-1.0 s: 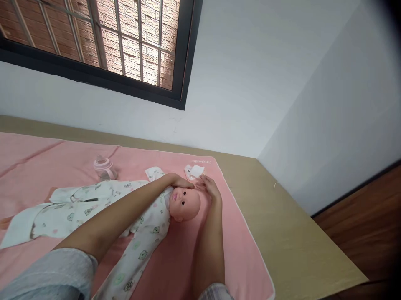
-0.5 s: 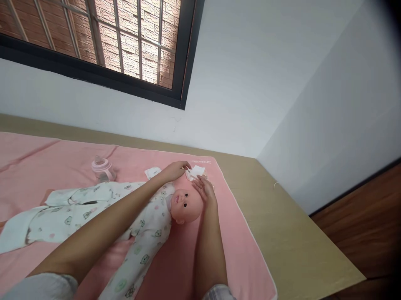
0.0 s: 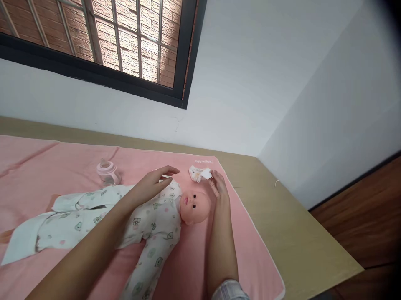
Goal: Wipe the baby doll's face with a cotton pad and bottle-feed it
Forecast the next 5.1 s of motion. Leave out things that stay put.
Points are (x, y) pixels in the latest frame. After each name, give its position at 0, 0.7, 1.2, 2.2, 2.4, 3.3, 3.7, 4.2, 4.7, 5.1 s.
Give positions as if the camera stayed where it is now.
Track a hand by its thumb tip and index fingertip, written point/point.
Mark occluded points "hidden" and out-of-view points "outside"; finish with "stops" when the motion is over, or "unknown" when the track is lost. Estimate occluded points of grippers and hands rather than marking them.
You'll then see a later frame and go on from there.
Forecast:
white cotton pad: (206, 173) (177, 205) (179, 192) (181, 202) (182, 203) (183, 196) (185, 193) (185, 192) (188, 196) (189, 195)
left hand: (171, 178)/(179, 173) (173, 209)/(174, 207) (179, 191)/(180, 190) (179, 202)/(176, 204) (178, 203)/(175, 206) (178, 197)/(184, 197) (179, 195)/(186, 196) (179, 192)/(187, 195) (179, 198)/(189, 204) (180, 196)/(190, 201)
right hand: (212, 171)/(211, 172) (182, 201)/(181, 193) (177, 187)/(176, 169) (206, 177)/(204, 174) (205, 178)/(202, 175) (203, 178)/(201, 176) stops

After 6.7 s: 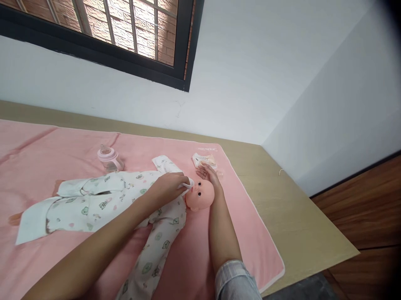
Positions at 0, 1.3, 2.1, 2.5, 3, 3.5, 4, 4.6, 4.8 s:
left hand: (184, 187)/(187, 190) (184, 183)/(192, 188) (185, 182)/(193, 186) (177, 185)/(190, 190) (175, 187)/(188, 191) (177, 184)/(187, 187) (181, 181)/(188, 184) (184, 184)/(193, 189) (185, 183)/(193, 187)

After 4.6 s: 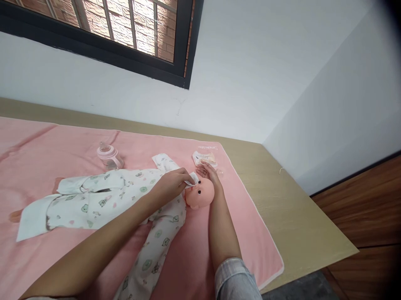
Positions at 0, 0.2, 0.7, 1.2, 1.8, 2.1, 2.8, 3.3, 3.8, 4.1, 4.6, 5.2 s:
white cotton pad: (194, 178) (194, 178) (186, 170) (169, 166) (167, 163) (205, 163) (205, 158) stops
baby bottle with pink collar: (109, 157) (109, 157) (109, 157) (109, 157) (109, 157) (109, 157) (109, 157) (109, 157) (107, 157) (107, 156) (121, 146) (168, 163)
clear bottle cap: hidden hidden hidden hidden hidden hidden hidden (221, 170) (221, 170) (223, 170) (229, 161) (192, 153)
left hand: (184, 182)/(193, 187) (185, 181)/(193, 185) (180, 174)/(188, 177) (165, 165)/(172, 166) (160, 160)/(167, 156) (112, 137)/(117, 131) (72, 140)/(75, 140) (105, 162)/(102, 146) (116, 162)/(104, 149) (117, 161)/(107, 150) (130, 150)/(125, 134) (173, 169)/(174, 153)
right hand: (203, 164)/(202, 162) (204, 164)/(202, 162) (206, 161)/(204, 160) (177, 171)/(172, 174) (178, 169)/(172, 168) (209, 161)/(207, 158) (211, 158)/(212, 154) (221, 166)/(221, 164) (216, 174)/(222, 165) (219, 172)/(224, 166) (225, 160)/(231, 155) (183, 163)/(192, 141)

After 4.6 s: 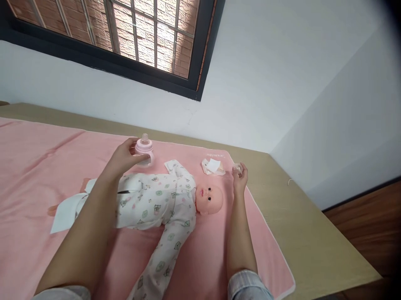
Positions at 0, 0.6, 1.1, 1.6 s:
baby bottle with pink collar: (143, 152) (185, 169) (190, 170) (205, 167)
clear bottle cap: (238, 169) (207, 161) (197, 163) (218, 159)
left hand: (150, 156)/(146, 141) (188, 175)/(189, 160) (190, 177)/(192, 159) (196, 179)/(195, 162)
right hand: (234, 168)/(240, 163) (199, 170)/(207, 151) (184, 176)/(205, 148) (206, 166)/(233, 146)

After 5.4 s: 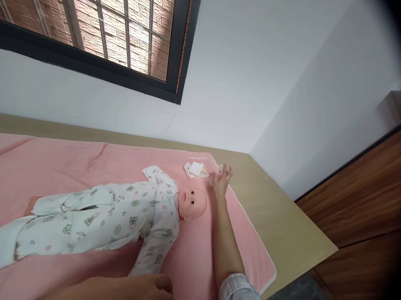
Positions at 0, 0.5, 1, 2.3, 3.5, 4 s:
baby bottle with pink collar: (214, 178) (213, 178) (214, 175) (160, 178) (88, 170) (92, 172)
clear bottle cap: (221, 170) (221, 170) (222, 166) (178, 170) (213, 182) (214, 181)
right hand: (215, 173)/(224, 164) (214, 175)/(222, 163) (214, 173)/(227, 160) (172, 178)/(181, 161) (210, 182)/(220, 176) (210, 181)/(220, 177)

